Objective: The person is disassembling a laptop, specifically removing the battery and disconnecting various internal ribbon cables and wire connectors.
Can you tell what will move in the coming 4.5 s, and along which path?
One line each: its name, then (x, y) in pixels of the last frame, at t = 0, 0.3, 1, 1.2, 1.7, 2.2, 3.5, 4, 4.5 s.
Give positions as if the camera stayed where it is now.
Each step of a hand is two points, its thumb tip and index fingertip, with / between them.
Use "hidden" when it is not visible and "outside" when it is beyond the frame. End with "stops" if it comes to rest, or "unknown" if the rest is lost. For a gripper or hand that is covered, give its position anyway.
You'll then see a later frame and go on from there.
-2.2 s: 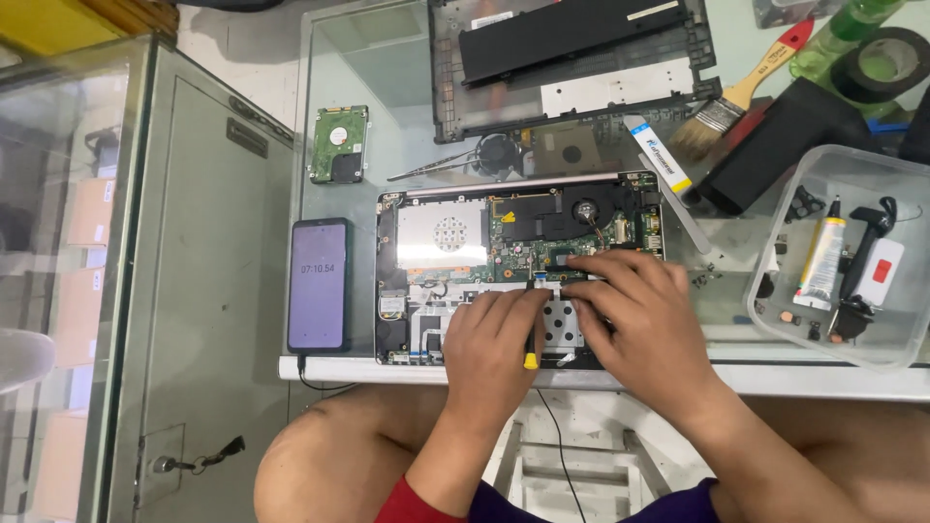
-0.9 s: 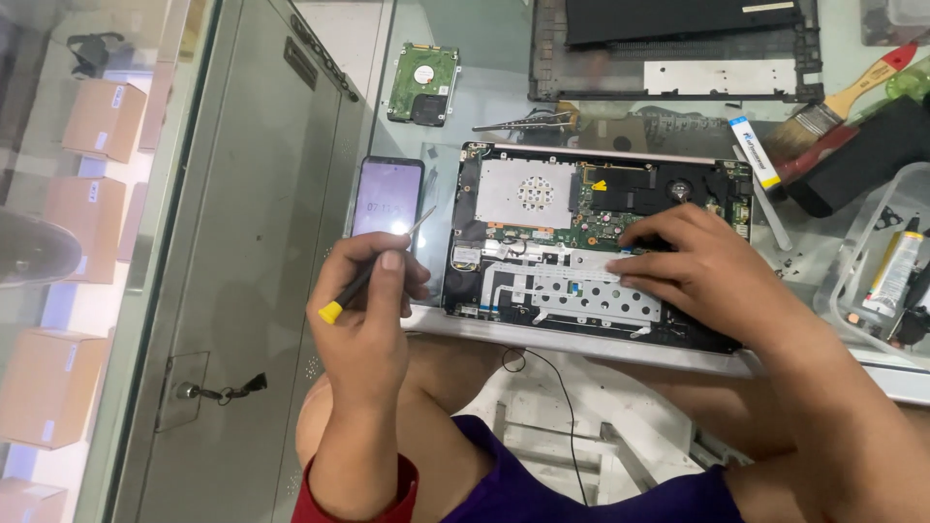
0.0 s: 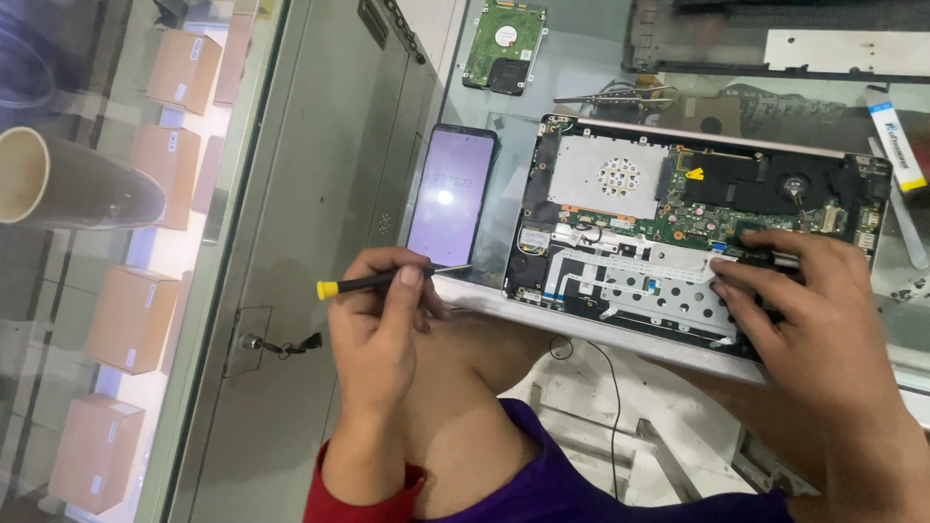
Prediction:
small black screwdriver with yellow cap: (385, 279) (372, 268) (436, 282) (537, 314) (578, 164) (494, 137) (536, 208) (522, 208) (522, 201)
left hand: (411, 268)/(424, 269) (392, 259)/(408, 264) (460, 272)/(475, 257) (561, 309)/(553, 265) (611, 163)/(614, 161) (478, 122)/(470, 81) (571, 209)/(575, 214) (551, 190)/(551, 217) (551, 185)/(556, 214)
right hand: (725, 285)/(720, 265) (715, 290)/(709, 266) (818, 292)/(782, 260) (777, 311)/(757, 258) (726, 313)/(721, 278) (738, 311)/(737, 273) (624, 249)/(615, 234) (616, 263)/(599, 225) (622, 256)/(592, 229)

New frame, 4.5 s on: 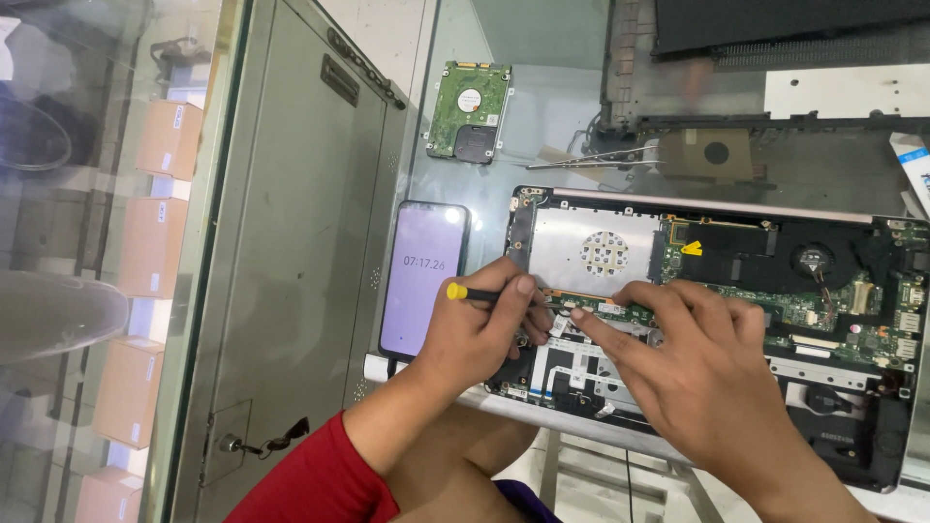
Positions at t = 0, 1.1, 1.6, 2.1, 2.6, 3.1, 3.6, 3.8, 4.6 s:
small black screwdriver with yellow cap: (497, 298) (519, 311) (518, 278) (503, 281) (507, 280) (505, 277) (512, 282) (516, 277) (507, 289)
left hand: (528, 281)/(538, 306) (553, 295)/(554, 313) (553, 259)/(554, 295) (526, 257)/(539, 291) (536, 258)/(547, 292) (531, 256)/(544, 290) (545, 266)/(553, 297) (548, 259)/(555, 295) (535, 267)/(552, 294)

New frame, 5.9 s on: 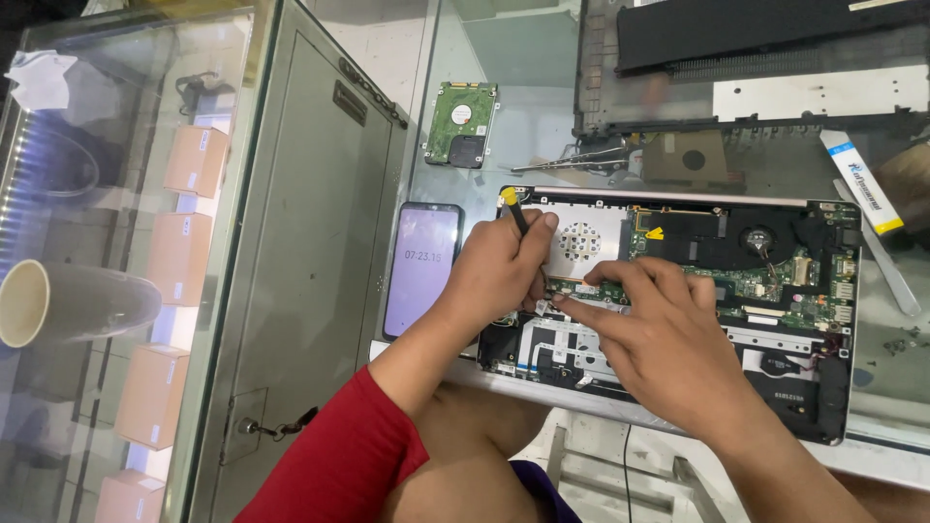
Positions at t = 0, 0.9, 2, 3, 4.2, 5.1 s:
small black screwdriver with yellow cap: (523, 232) (514, 242) (486, 283) (662, 274) (690, 268) (690, 244)
left hand: (551, 219)/(538, 265) (546, 232)/(531, 276) (523, 272)/(530, 275) (580, 306)/(568, 308) (545, 319)/(562, 279) (578, 297)/(605, 247)
right hand: (607, 332)/(560, 309) (606, 330)/(559, 313) (617, 314)/(598, 287) (652, 308)/(654, 295) (667, 298)/(665, 274) (670, 279)/(662, 254)

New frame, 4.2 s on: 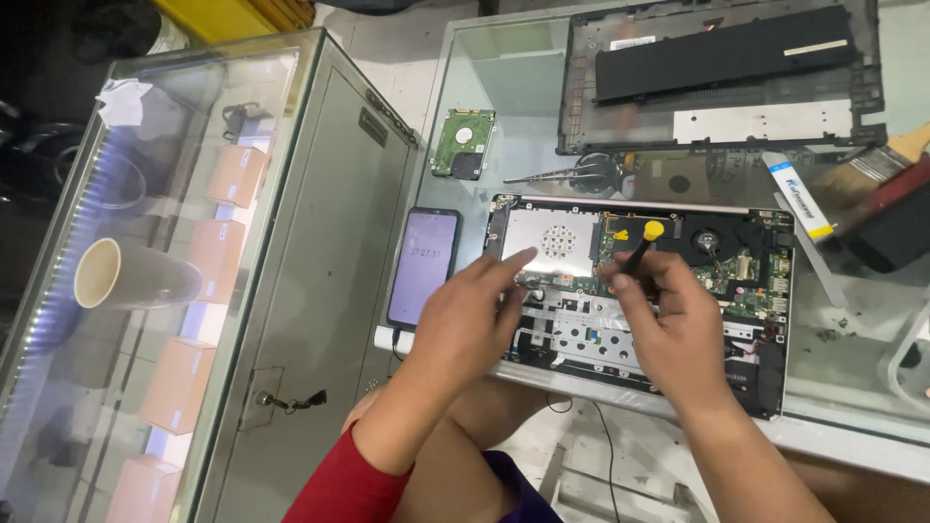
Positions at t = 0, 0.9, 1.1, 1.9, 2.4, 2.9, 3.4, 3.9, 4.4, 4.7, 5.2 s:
small black screwdriver with yellow cap: (636, 256) (634, 234) (616, 235) hidden hidden hidden hidden hidden (619, 243) stops
left hand: (516, 295)/(531, 263) (537, 270)/(558, 230) (620, 232)/(641, 191) (601, 241)/(642, 219) (587, 242)/(603, 226) (612, 247)/(616, 229) (601, 237)/(611, 214) (605, 243)/(601, 236) (610, 239)/(601, 220) (632, 240)/(613, 210) (606, 240)/(605, 230)
right hand: (618, 281)/(618, 262) (618, 264)/(613, 243) (609, 261)/(608, 246) (606, 261)/(612, 254) (616, 272)/(603, 267) (619, 266)/(612, 265) (603, 266)/(589, 266) (612, 269)/(595, 264) (628, 263)/(607, 269) (635, 272)/(632, 286) (629, 258)/(628, 274)

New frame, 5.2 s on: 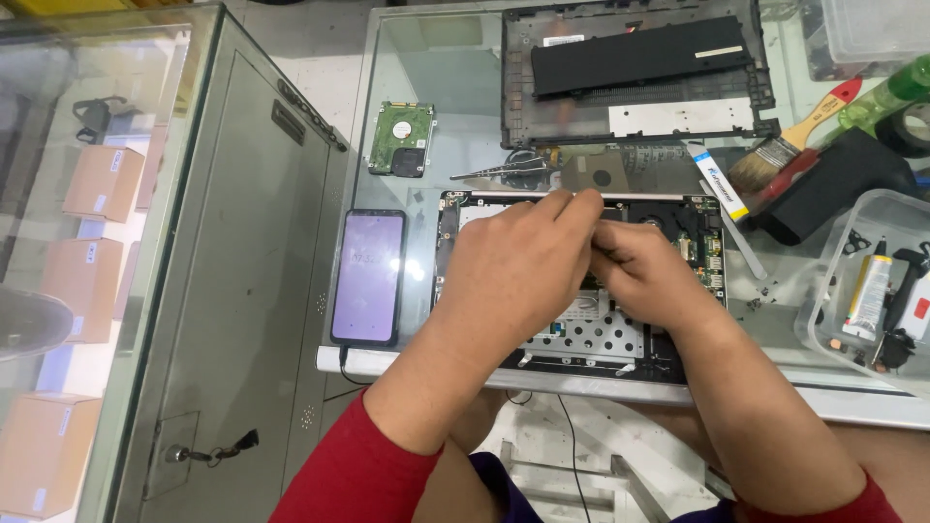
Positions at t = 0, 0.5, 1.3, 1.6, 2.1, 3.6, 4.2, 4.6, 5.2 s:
small black screwdriver with yellow cap: (586, 233) (588, 232) (560, 229) (548, 227) (517, 221) (580, 247) (583, 251) (578, 260) hidden
left hand: (576, 231)/(575, 221) (565, 238)/(571, 210) (576, 227)/(561, 232) (576, 211)/(537, 221) (507, 201)/(487, 206) (572, 253)/(598, 206) (559, 257)/(598, 234) (569, 260)/(595, 239) (548, 276)/(556, 284)
right hand: (586, 248)/(586, 265) (583, 257)/(570, 263) (572, 262)/(583, 260) (562, 258)/(574, 259) (809, 255)/(804, 246) (574, 276)/(568, 269) (568, 277)/(568, 266) (567, 280)/(577, 274) (589, 302)/(581, 303)

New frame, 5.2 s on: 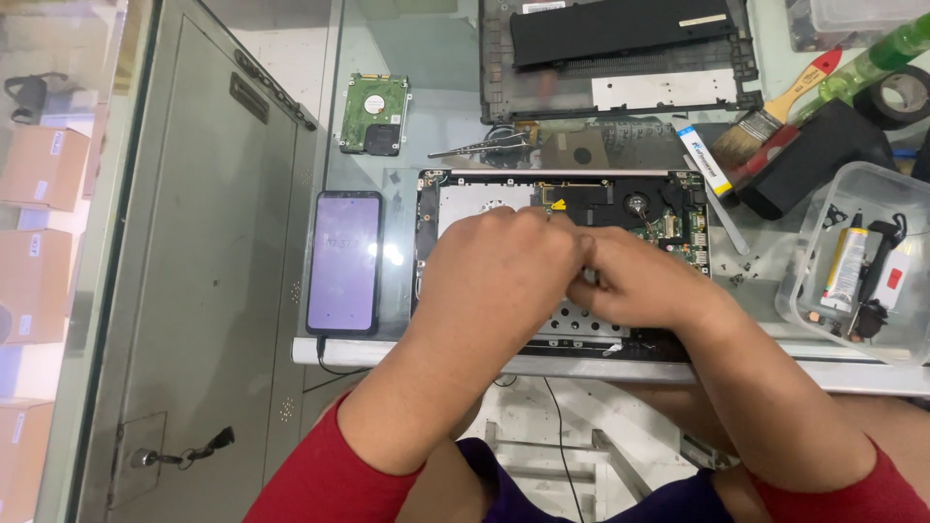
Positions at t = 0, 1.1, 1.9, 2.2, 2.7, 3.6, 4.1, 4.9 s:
small black screwdriver with yellow cap: hidden hidden hidden hidden hidden (556, 248) (491, 221) (472, 219)
left hand: (537, 257)/(545, 265) (582, 248)/(539, 247) (535, 245)/(546, 242) (571, 248)/(562, 213) (525, 247)/(542, 224) (572, 244)/(525, 243) (488, 208)/(430, 232) (486, 205)/(430, 217)
right hand: (578, 282)/(569, 284) (568, 280)/(571, 259) (564, 260)/(551, 265) (577, 256)/(567, 266) (564, 254)/(540, 247) (549, 269)/(567, 273) (545, 275)/(540, 267) (540, 271)/(550, 262)

